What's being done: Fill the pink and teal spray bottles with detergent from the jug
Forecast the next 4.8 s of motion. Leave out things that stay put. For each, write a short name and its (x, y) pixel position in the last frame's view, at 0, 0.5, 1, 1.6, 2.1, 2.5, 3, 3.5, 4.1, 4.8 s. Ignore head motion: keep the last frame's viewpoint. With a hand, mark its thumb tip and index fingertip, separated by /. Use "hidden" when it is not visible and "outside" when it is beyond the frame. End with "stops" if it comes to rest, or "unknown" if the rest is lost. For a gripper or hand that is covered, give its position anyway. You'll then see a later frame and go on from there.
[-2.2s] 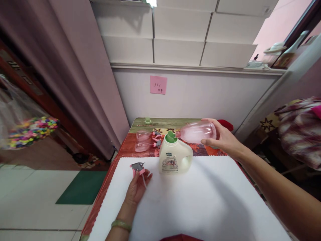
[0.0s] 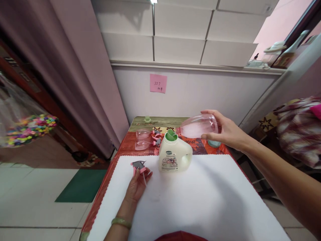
pink translucent spray bottle body: (199, 127) (196, 127) (194, 126) (191, 124) (189, 123) (183, 121) (180, 120) (180, 120) (181, 119) (188, 121)
right hand: (202, 136)/(201, 114) (200, 135)/(198, 114) (198, 134)/(195, 112) (195, 133)/(191, 110) (193, 132)/(188, 108) (188, 131)/(178, 108) (184, 129)/(171, 105) (184, 130)/(170, 106) (185, 129)/(170, 106) (192, 130)/(184, 104)

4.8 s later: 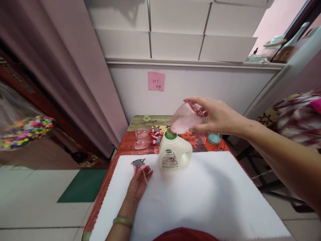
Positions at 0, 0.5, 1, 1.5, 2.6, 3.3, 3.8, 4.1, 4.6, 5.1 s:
pink translucent spray bottle body: (187, 118) (199, 137) (202, 173) (205, 179) (206, 179) (194, 183) (200, 184) (197, 181) (197, 190) (178, 194)
pink and gray spray head: (139, 163) (140, 163) (126, 144) (132, 141) (170, 152) (169, 149) (167, 152) (166, 154) (166, 153) (149, 161)
left hand: (141, 168)/(143, 167) (141, 167)/(144, 165) (131, 145)/(134, 144) (138, 140)/(142, 139) (180, 154)/(177, 150) (176, 154)/(179, 151) (174, 158)/(177, 152) (174, 157)/(175, 153) (173, 158)/(177, 154) (174, 197)/(164, 165)
right hand: (190, 129)/(182, 102) (202, 141)/(201, 131) (208, 177)/(202, 159) (209, 186)/(207, 163) (191, 183)/(214, 176) (210, 176)/(185, 171) (210, 174)/(183, 186) (209, 189)/(191, 171) (198, 204)/(185, 175) unknown

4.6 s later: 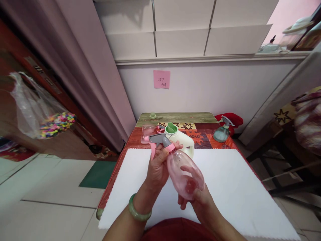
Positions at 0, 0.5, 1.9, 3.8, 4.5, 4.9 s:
pink translucent spray bottle body: (186, 174) (170, 177) (145, 142) (144, 146) stops
pink and gray spray head: (160, 141) (147, 149) (158, 144) stops
teal translucent spray bottle body: (221, 135) (221, 135) (221, 135) (224, 128) (201, 190) (186, 184)
gray and pale green spray head: (227, 121) (227, 121) (227, 121) (242, 116) (190, 146) (176, 149)
left hand: (168, 147)/(173, 144) (169, 182)/(163, 155) (147, 149)/(151, 139) (155, 160)/(147, 153) (189, 153)/(198, 149) (176, 160)/(184, 156)

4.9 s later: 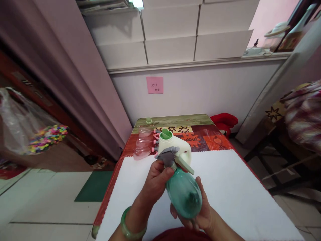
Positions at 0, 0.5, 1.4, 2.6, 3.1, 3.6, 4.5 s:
teal translucent spray bottle body: (184, 193) (184, 186) (184, 180) (192, 141) (190, 141) (189, 139) (188, 137)
gray and pale green spray head: (171, 157) (166, 154) (161, 142) (139, 169) stops
left hand: (170, 170)/(178, 164) (167, 164)/(173, 161) (159, 148)/(167, 146) (139, 173)/(140, 169) stops
right hand: (196, 174)/(168, 201) (188, 207)/(185, 172) (185, 204)/(191, 170) (194, 151)/(200, 136) (195, 145)/(198, 132) (195, 141)/(197, 130) (194, 137)/(196, 128)

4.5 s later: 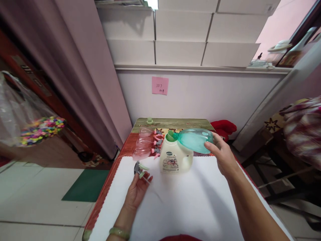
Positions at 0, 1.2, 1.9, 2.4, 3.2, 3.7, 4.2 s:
teal translucent spray bottle body: (195, 141) (195, 140) (195, 139) (195, 137) (194, 135) (193, 133) (192, 129)
right hand: (204, 142)/(204, 132) (204, 139)/(203, 131) (204, 138)/(203, 129) (204, 136)/(203, 128) (202, 134)/(202, 126) (200, 132)/(201, 123) (197, 127)/(197, 117)

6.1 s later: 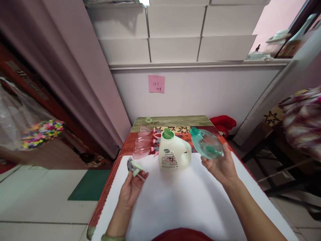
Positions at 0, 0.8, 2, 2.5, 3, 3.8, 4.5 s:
teal translucent spray bottle body: (207, 143) (199, 167) (191, 172) (190, 173) (193, 180) (181, 182) (134, 176)
gray and pale green spray head: (133, 167) (139, 127) (163, 138) (163, 138) (169, 142) (174, 139) (151, 167)
left hand: (132, 168)/(135, 166) (137, 134)/(143, 133) (167, 143)/(170, 142) (164, 145)/(168, 145) (167, 153)/(176, 152) (179, 196)/(175, 157) (131, 185)/(140, 169)
right hand: (223, 141)/(203, 139) (206, 184)/(210, 156) (188, 186)/(203, 178) (213, 179)/(188, 168) (207, 172)/(177, 194) (192, 202)/(179, 168) (188, 188)/(188, 184)

